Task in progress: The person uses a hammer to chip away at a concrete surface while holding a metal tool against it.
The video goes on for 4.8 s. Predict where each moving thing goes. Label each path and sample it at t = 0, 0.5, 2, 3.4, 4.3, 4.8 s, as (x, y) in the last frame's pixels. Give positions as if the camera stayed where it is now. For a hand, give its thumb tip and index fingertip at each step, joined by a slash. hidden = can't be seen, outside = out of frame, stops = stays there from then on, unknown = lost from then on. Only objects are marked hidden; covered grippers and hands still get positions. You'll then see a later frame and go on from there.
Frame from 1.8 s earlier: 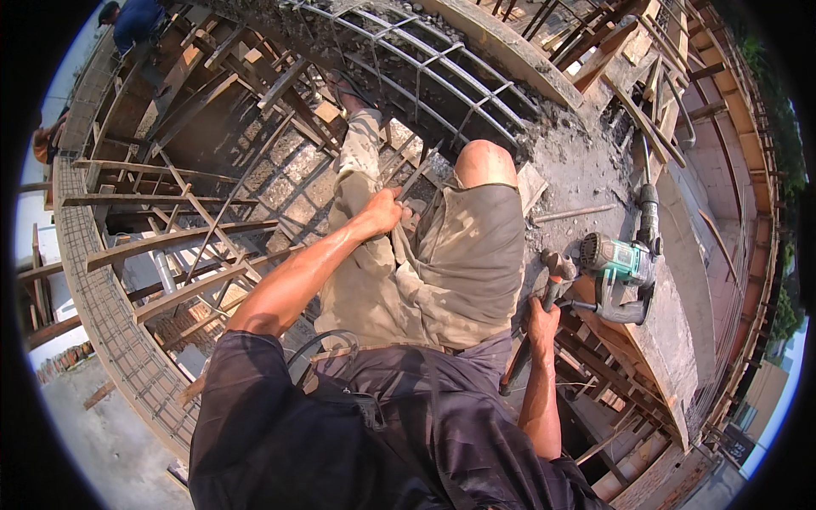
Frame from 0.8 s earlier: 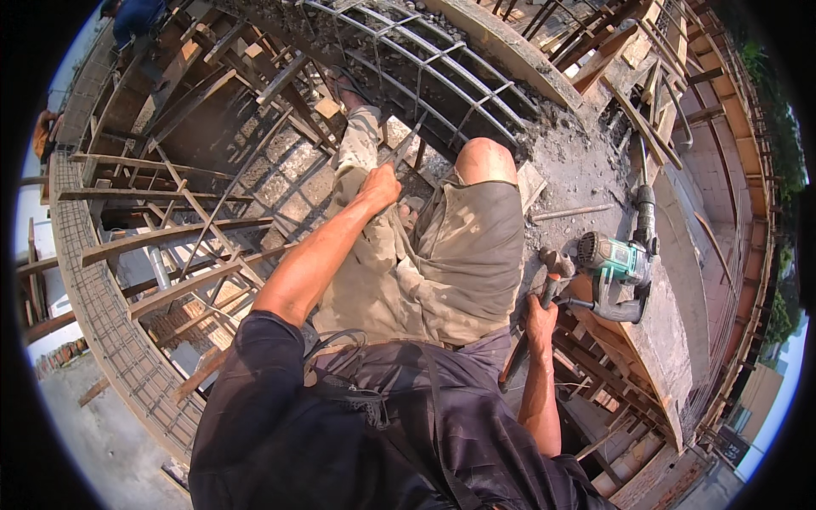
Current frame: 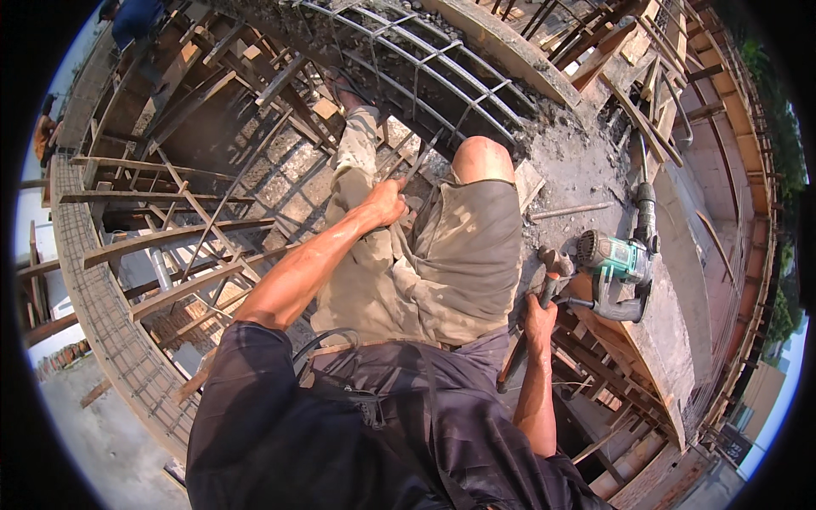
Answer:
ball-peen hammer with black and orange handle: (544, 297) (546, 297) (544, 298) (578, 225) (541, 150) (571, 148)
pointed steel chisel: (407, 177) (402, 176) (382, 199) (475, 94) (473, 87) (474, 86)
left hand: (395, 194)/(401, 178) (396, 192)/(401, 174) (365, 215)/(369, 203) (461, 83)/(468, 80) (467, 71)/(467, 72) (459, 69)/(468, 73)
right hand: (529, 292)/(528, 303) (531, 292)/(531, 303) (530, 291)/(529, 302) (550, 229)/(557, 229) (513, 141)/(525, 152) (524, 124)/(534, 152)

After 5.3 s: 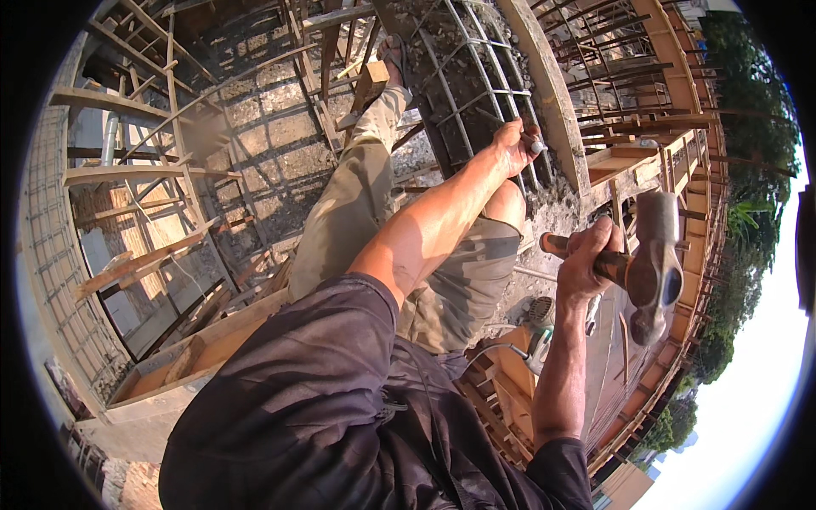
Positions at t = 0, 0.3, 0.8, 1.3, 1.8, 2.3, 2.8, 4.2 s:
ball-peen hammer with black and orange handle: (615, 266) (604, 236) (590, 228) (544, 211) (570, 292) (615, 271) (602, 205) (685, 271)
pointed steel chisel: (519, 139) (510, 137) (511, 133) (502, 124) (490, 156) (512, 123) stops
left hand: (516, 114)/(523, 126) (509, 116)/(517, 128) (507, 110)/(519, 122) (494, 99)/(506, 112) (488, 136)/(498, 144) (505, 104)/(514, 118) stops
right hand: (602, 217)/(583, 240) (581, 222)/(575, 247) (567, 220)/(561, 244) (530, 216)/(533, 235) (550, 295)/(552, 301) (589, 278)/(574, 286) (573, 206)/(568, 233) (667, 206)/(640, 236)

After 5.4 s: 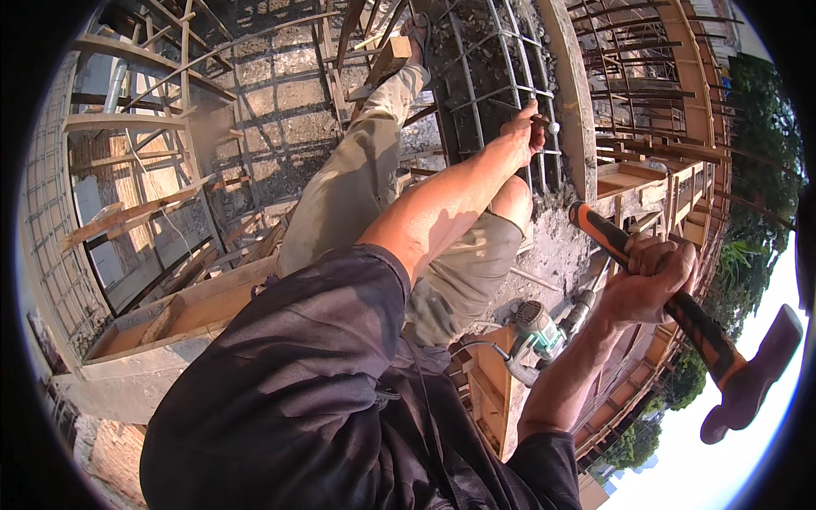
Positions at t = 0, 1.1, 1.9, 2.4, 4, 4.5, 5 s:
ball-peen hammer with black and orange handle: (683, 312) (551, 260) (489, 279) (487, 276) (603, 347) (570, 284) (565, 260)
pointed steel chisel: (532, 119) (477, 121) (453, 152) (486, 157) (526, 155) stops
left hand: (534, 98)/(540, 117) (490, 119)/(490, 126) (447, 167)/(439, 167) (487, 165)/(485, 173) (537, 148)/(542, 153) (530, 141)/(535, 152) (528, 138)/(534, 148)
right hand: (670, 239)/(643, 266) (530, 273)/(526, 291) (470, 290)/(467, 306) (469, 288)/(465, 302) (592, 287)/(574, 311) (561, 282)/(557, 290) (562, 270)/(558, 283)

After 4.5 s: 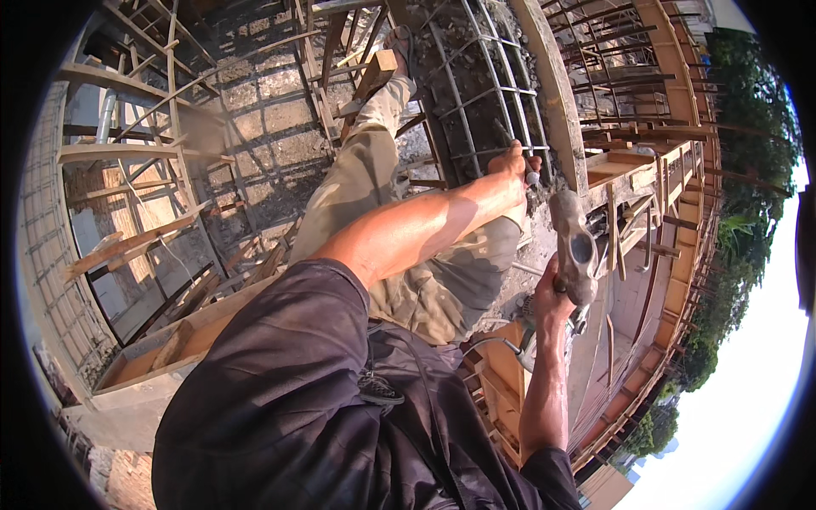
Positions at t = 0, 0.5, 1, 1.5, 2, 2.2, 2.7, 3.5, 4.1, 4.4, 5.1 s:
ball-peen hammer with black and orange handle: (569, 268) (562, 246) (548, 241) (549, 244) (545, 239) (556, 267) (539, 284) (627, 298) (607, 268) (610, 252) (679, 332)
pointed steel chisel: (518, 157) (515, 152) (518, 156) (512, 152) (509, 155) (479, 148) (482, 161) (521, 142) (523, 144) (514, 141) (519, 148)
left hand: (515, 137)/(521, 147) (512, 134)/(519, 143) (518, 139)/(523, 149) (506, 134)/(516, 143) (505, 142)/(507, 145) (484, 142)/(483, 147) (486, 150)/(487, 156) (526, 129)/(523, 133) (519, 129)/(522, 130) (516, 130)/(519, 131) (519, 134)/(520, 136)
right hand: (560, 266)/(557, 275) (560, 255)/(558, 269) (553, 255)/(553, 274) (546, 253)/(547, 265) (537, 256)/(537, 266) (543, 280)/(541, 294) (526, 291)/(523, 308) (600, 252)/(585, 266) (592, 237)/(579, 256) (583, 242)/(575, 268) (659, 261)/(640, 288)

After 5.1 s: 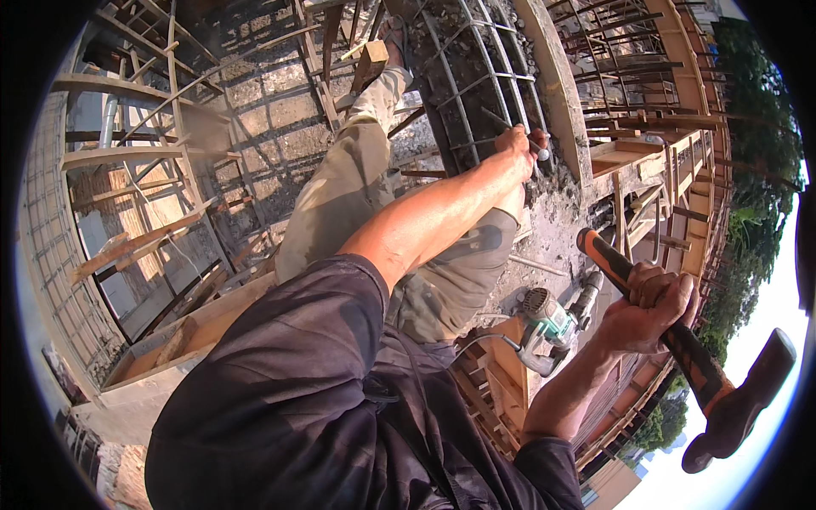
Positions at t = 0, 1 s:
ball-peen hammer with black and orange handle: (682, 344) (539, 255)
pointed steel chisel: (522, 139) (450, 104)
left hand: (521, 125)/(522, 127) (457, 100)/(459, 100)
right hand: (665, 264)/(642, 293) (527, 269)/(527, 285)

